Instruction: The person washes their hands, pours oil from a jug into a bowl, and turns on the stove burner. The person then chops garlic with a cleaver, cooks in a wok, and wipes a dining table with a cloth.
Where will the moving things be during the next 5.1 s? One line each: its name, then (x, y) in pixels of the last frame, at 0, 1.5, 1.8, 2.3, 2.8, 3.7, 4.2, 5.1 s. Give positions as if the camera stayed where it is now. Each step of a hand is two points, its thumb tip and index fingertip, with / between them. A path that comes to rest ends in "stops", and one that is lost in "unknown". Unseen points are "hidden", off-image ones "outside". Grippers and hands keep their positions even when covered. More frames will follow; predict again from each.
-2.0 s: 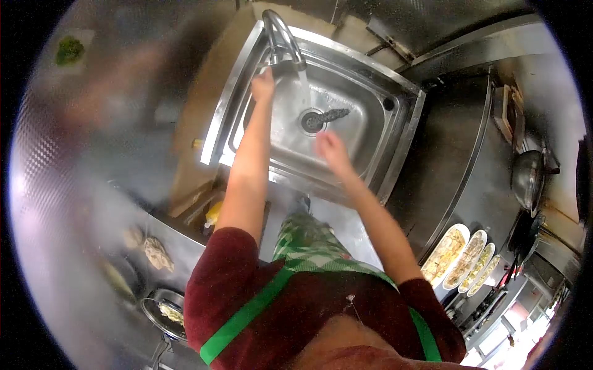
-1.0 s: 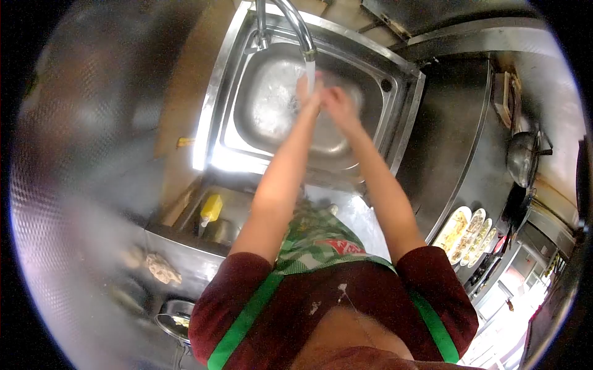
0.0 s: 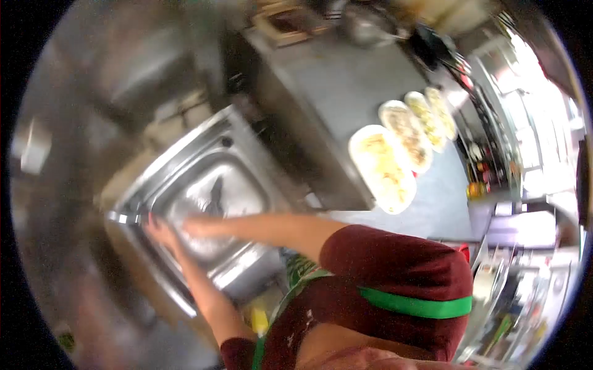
left hand: (157, 216)/(151, 213) (398, 196)/(393, 195) (446, 183)/(443, 184) (429, 194)/(425, 195) (467, 190)/(463, 190) (453, 191)/(449, 190) (442, 220)/(439, 218) (395, 295)/(393, 292)
right hand: (188, 231)/(194, 230) (447, 264)/(445, 266) (446, 268)/(442, 269) (469, 216)/(467, 218) (456, 197)/(454, 196) (456, 207)/(453, 209) (403, 274)/(399, 275) (389, 305)/(383, 302)

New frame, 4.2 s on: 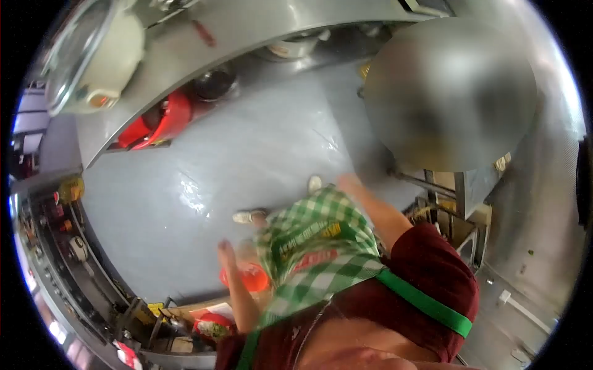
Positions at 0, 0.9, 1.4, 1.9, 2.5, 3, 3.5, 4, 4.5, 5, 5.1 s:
clear plastic oil jug with red handle: hidden (379, 65) (379, 65) (379, 65) (369, 65) (358, 66) (284, 148) (223, 304) outside outside outside
red jug cap: hidden (393, 59) (393, 59) (393, 59) (379, 60) (365, 62) (285, 131) hidden hidden hidden hidden
left hand: (226, 241)/(228, 242) (324, 129)/(317, 129) (347, 98)/(339, 102) (322, 107)/(320, 108) (322, 130)/(322, 134) (331, 121)/(332, 123) (277, 139)/(268, 126) (211, 336)/(202, 337) unknown
right hand: (339, 184)/(341, 183) (347, 124)/(347, 129) (356, 132)/(357, 132) (369, 94)/(368, 95) (389, 61)/(391, 63) (362, 61)/(362, 58) (305, 142)/(302, 134) (220, 341)/(218, 346) unknown

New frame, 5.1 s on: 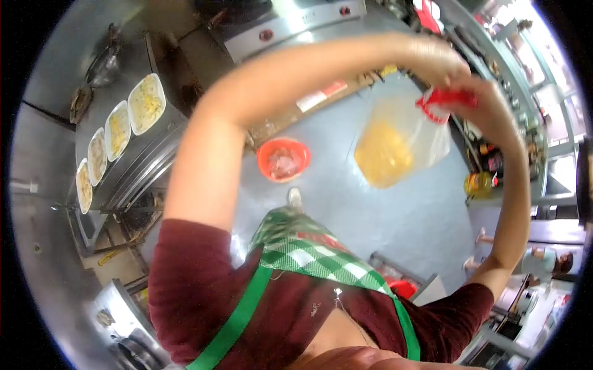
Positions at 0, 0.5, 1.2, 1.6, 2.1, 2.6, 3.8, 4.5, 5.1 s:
clear plastic oil jug with red handle: (402, 139) (401, 110) (395, 80) (325, 33) (152, 44) (69, 88) (67, 86) (67, 81) (68, 72)
red jug cap: hidden (441, 73) (342, 25) hidden hidden hidden (42, 114) (33, 106) hidden
left hand: (448, 93)/(457, 89) (435, 84)/(445, 85) (347, 29)/(342, 38) (284, 85)/(294, 81) unknown
right hand: (447, 104)/(452, 95) (448, 88)/(450, 79) (416, 58)/(417, 53) outside unknown

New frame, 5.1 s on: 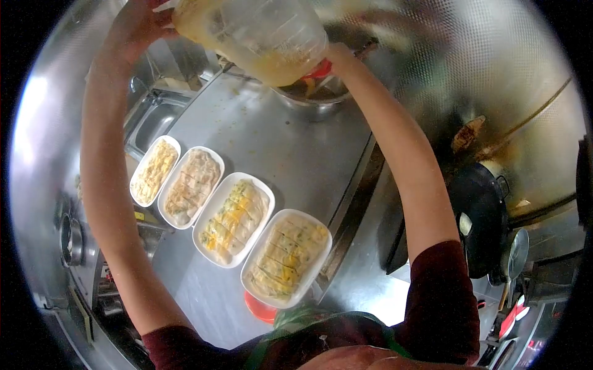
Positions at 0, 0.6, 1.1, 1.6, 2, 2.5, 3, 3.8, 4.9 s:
clear plastic oil jug with red handle: (255, 37) (264, 32) (267, 31) (266, 31) (266, 30) (263, 33) (236, 49) (251, 65) hidden
left hand: outside outside outside outside outside outside (125, 64)/(145, 60) (191, 111)/(203, 101) unknown
right hand: (311, 41)/(311, 48) (314, 41)/(314, 48) (315, 39)/(315, 47) (318, 39)/(317, 47) (317, 39)/(317, 46) (316, 36)/(317, 43) (317, 25)/(320, 32) outside unknown

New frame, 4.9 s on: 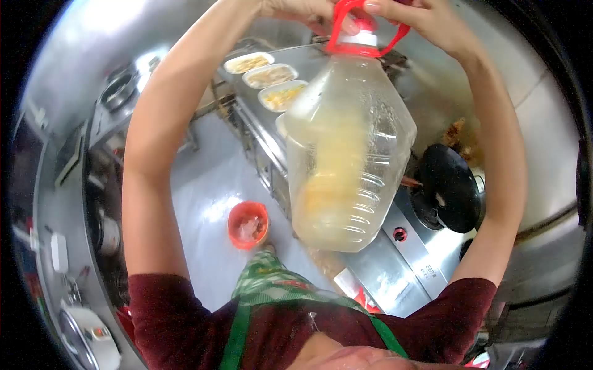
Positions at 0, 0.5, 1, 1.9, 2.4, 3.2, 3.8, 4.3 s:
clear plastic oil jug with red handle: (349, 148) (105, 206) (46, 221) (70, 131) (64, 130) (108, 167) (114, 169) hidden
red jug cap: (363, 22) (88, 112) (41, 173) (58, 122) (61, 119) (105, 163) (115, 167) hidden
left hand: (359, 26)/(357, 32) (81, 119)/(95, 102) (41, 174)/(43, 163) (60, 126)/(62, 122) (63, 121)/(65, 116) (106, 165)/(108, 166) (116, 167)/(115, 170) (122, 178)/(123, 178)
right hand: (368, 3)/(357, 5) (64, 121)/(68, 116) (28, 185)/(29, 182) (54, 119)/(55, 121) (60, 114)/(60, 116) (120, 155)/(120, 152) (144, 177)/(148, 179) (140, 172)/(143, 175)

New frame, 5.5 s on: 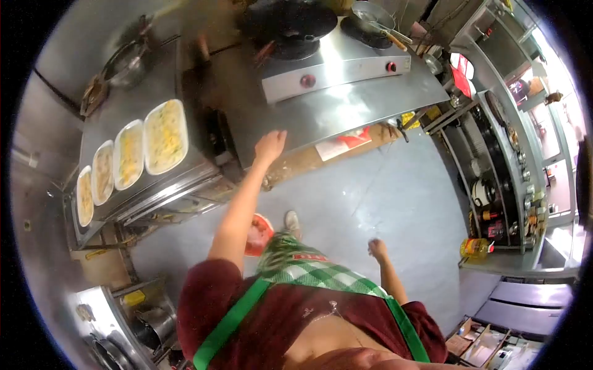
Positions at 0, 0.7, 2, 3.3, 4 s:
left hand: (284, 132)/(279, 138) (311, 84)/(306, 90) (294, 86)/(303, 86) (314, 115)/(313, 119) (460, 123)/(457, 125)
right hand: (369, 242)/(368, 243) (412, 194)/(410, 196) (405, 187)/(403, 189) (378, 76)/(378, 79) (473, 171)/(472, 178)

